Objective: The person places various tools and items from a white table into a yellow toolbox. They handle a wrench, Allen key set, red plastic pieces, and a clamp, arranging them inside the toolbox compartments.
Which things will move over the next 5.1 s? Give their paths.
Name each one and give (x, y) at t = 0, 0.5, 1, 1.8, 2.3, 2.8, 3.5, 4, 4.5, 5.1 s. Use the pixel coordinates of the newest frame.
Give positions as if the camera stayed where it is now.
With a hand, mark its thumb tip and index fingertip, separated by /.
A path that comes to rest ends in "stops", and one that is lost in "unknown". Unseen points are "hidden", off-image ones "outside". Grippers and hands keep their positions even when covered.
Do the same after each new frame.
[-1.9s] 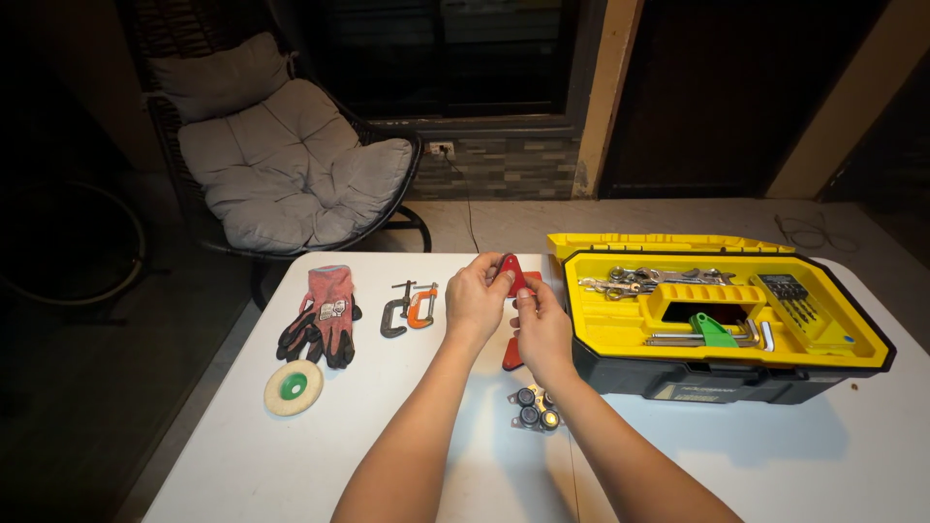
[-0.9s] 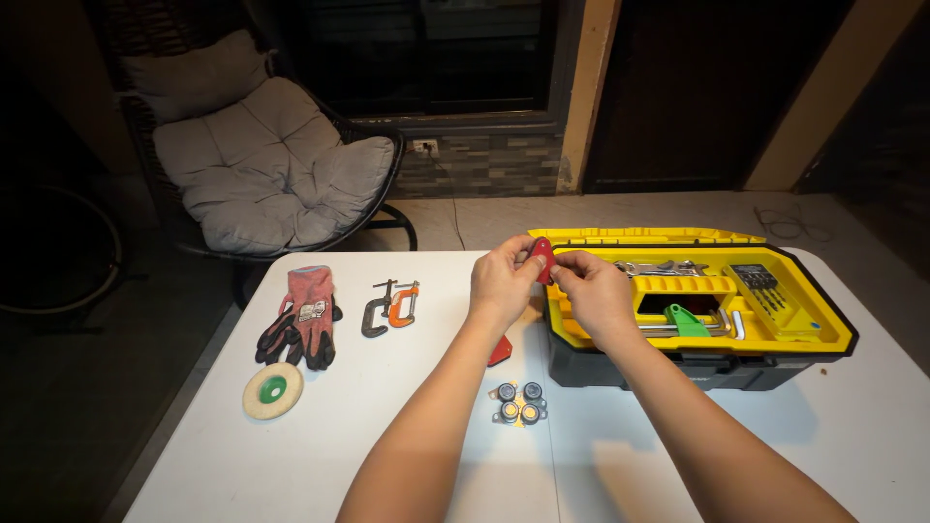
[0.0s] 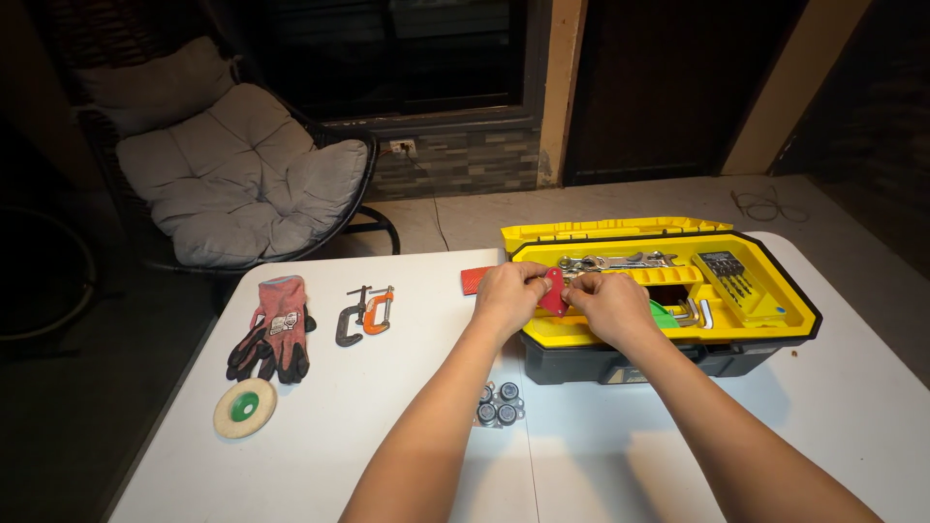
red triangular welding magnet: (554, 292) (557, 301) (558, 307) (557, 315) (557, 317) (556, 315) (553, 322) stops
left hand: (548, 281)/(542, 269) (551, 287)/(549, 274) (555, 294)/(553, 282) (554, 300)/(552, 298) (540, 303)/(539, 298) (545, 308)/(538, 308) (505, 294)/(498, 276) (478, 328)/(471, 312) (480, 356)/(469, 336) (476, 361)/(473, 352)
right hand: (566, 294)/(571, 298) (568, 302)/(575, 306) (572, 308)/(580, 309) (570, 318)/(578, 324) (565, 323)/(577, 327) (564, 321)/(578, 327) (557, 305)/(566, 305) (511, 308)/(516, 304) (462, 336)/(467, 324) (464, 356)/(470, 343)

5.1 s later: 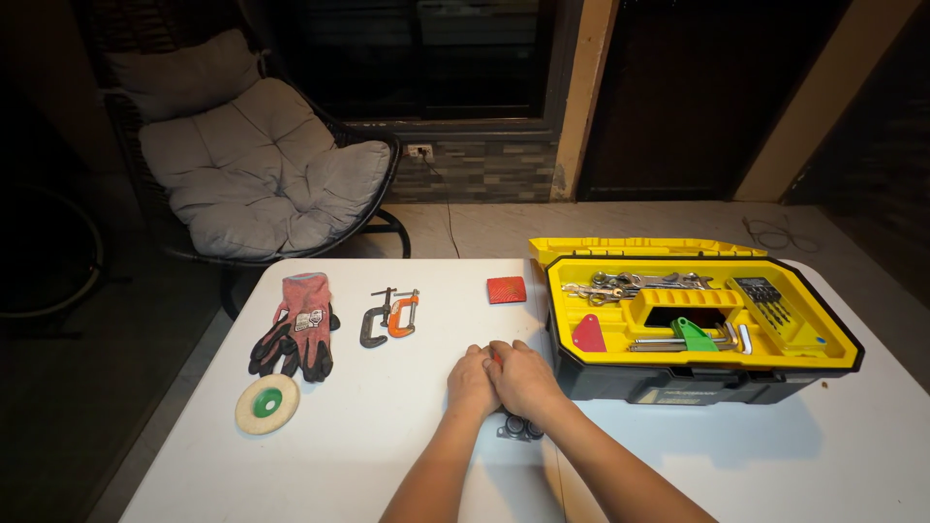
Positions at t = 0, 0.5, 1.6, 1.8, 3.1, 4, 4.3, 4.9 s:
red triangular welding magnet: hidden hidden (485, 336) (484, 319) (568, 296) (613, 313) (614, 320) (611, 324)
left hand: (497, 369)/(492, 359) (495, 364)/(496, 359) (493, 344)/(481, 329) (495, 328)/(479, 310) (576, 316)/(559, 284) (620, 331)/(601, 306) (623, 340)/(599, 317) (620, 340)/(590, 324)
right hand: (488, 363)/(493, 350) (492, 355)/(497, 348) (496, 334)/(495, 325) (498, 318)/(495, 302) (581, 296)/(581, 277) (623, 314)/(621, 296) (622, 324)/(620, 306) (622, 327)/(613, 312)

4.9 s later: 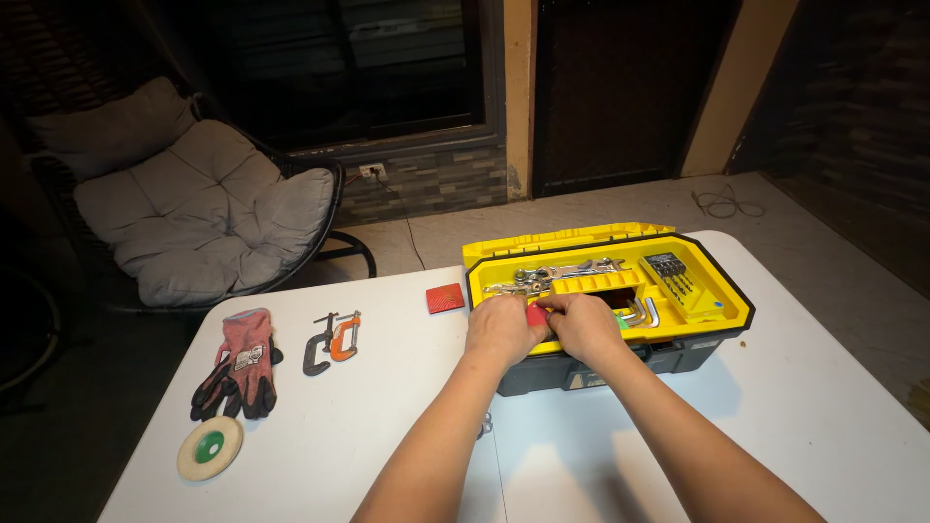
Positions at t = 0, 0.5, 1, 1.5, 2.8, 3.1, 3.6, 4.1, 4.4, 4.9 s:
left hand: (546, 330)/(519, 319) (514, 323)/(520, 319) (516, 326)/(524, 322) (516, 329)/(522, 323) (518, 333)/(524, 326) (520, 332)/(525, 326) (519, 332)/(524, 326) (525, 323)/(522, 308) (506, 321)/(503, 301) (442, 324)/(434, 304)
right hand: (550, 318)/(542, 304) (552, 322)/(543, 309) (553, 326)/(547, 314) (552, 327)/(547, 314) (554, 329)/(548, 316) (555, 330)/(548, 316) (555, 330)/(549, 317) (553, 326)/(552, 317) (533, 316)/(536, 305) (462, 314)/(465, 304)

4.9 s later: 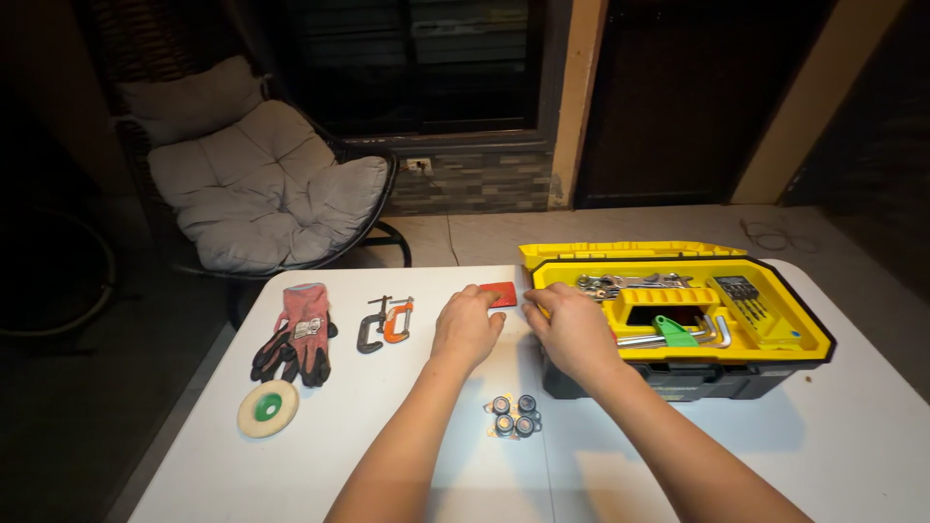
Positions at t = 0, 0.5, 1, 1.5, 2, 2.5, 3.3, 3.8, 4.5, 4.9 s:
dark gray C-clamp: (369, 328) (369, 328) (369, 328) (369, 328) (369, 328) (369, 328) (373, 311) (373, 314) (384, 318) (384, 313)
left hand: (500, 316)/(494, 296) (449, 326)/(444, 310) (407, 337)/(402, 324) (395, 339)/(392, 324) (390, 337)/(382, 319) (398, 354)/(377, 309) (392, 343)/(378, 340) (391, 341)/(381, 339) (397, 342)/(391, 347) (380, 328)/(382, 327)
right hand: (527, 308)/(529, 298) (468, 331)/(472, 317) (459, 342)/(463, 329) (438, 339)/(443, 330) (423, 337)/(428, 328) (414, 344)/(412, 326) (416, 342)/(412, 340) (414, 346)/(413, 344) (392, 325)/(396, 339) (400, 319)/(395, 322)

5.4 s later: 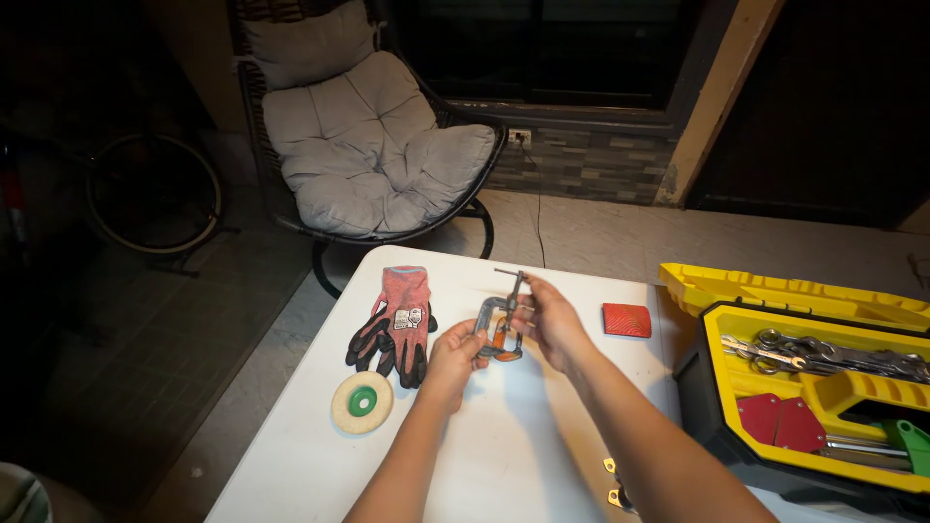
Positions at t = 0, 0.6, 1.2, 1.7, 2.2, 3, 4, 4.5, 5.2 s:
dark gray C-clamp: (496, 317) (497, 312) (501, 311) (501, 311) (503, 311) (517, 318) (512, 315) (513, 319) (529, 320)
left hand: (484, 332)/(491, 328) (488, 329)/(496, 323) (492, 327)/(504, 320) (492, 329)/(501, 322) (494, 328)/(501, 319) (509, 338)/(512, 328) (505, 332)/(508, 321) (504, 336)/(507, 326) (516, 336)/(524, 327)
right hand: (536, 283)/(521, 276) (532, 267)/(522, 283) (544, 254)/(516, 247) (525, 259)/(527, 271) (537, 250)/(524, 261) (528, 270)/(540, 278) (542, 260)/(543, 255) (540, 268)/(536, 279) (568, 256)/(541, 267)

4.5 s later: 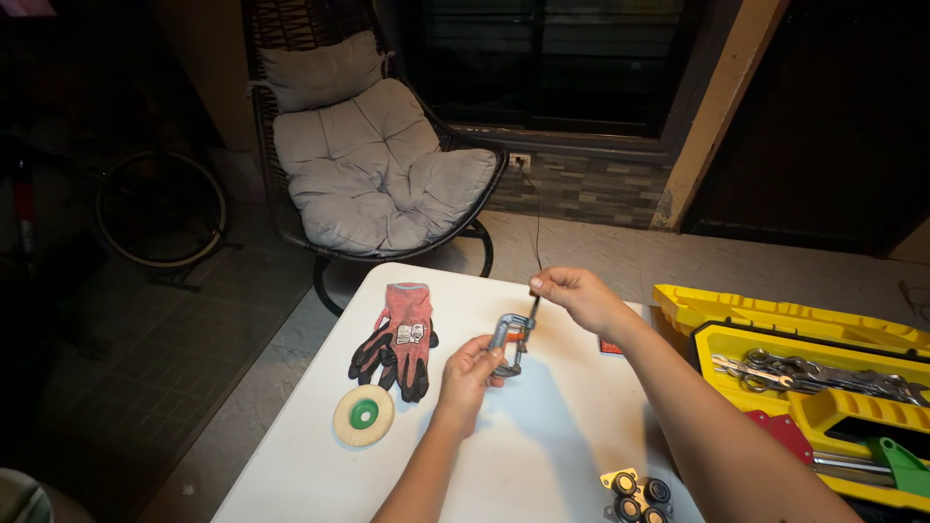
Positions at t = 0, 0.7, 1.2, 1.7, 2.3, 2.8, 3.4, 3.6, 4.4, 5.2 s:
dark gray C-clamp: (509, 333) (524, 333) (528, 325) (544, 324) (544, 319) (546, 321) (557, 331) (561, 331) (559, 328) (571, 328)
left hand: (499, 350)/(503, 341) (512, 350)/(519, 342) (520, 343)/(523, 334) (537, 343)/(542, 333) (537, 338)/(542, 328) (540, 341)/(541, 328) (547, 349)/(550, 338) (551, 349)/(555, 339) (548, 347)/(556, 338) (559, 346)/(567, 337)
right hand: (535, 283)/(531, 294) (561, 271)/(535, 282) (559, 278)/(572, 305) (601, 278)/(574, 277) (587, 272)/(566, 276) (587, 265)/(571, 277) (571, 282)/(585, 302) (580, 275)/(570, 275) (584, 288)/(593, 308) (643, 294)/(609, 283)

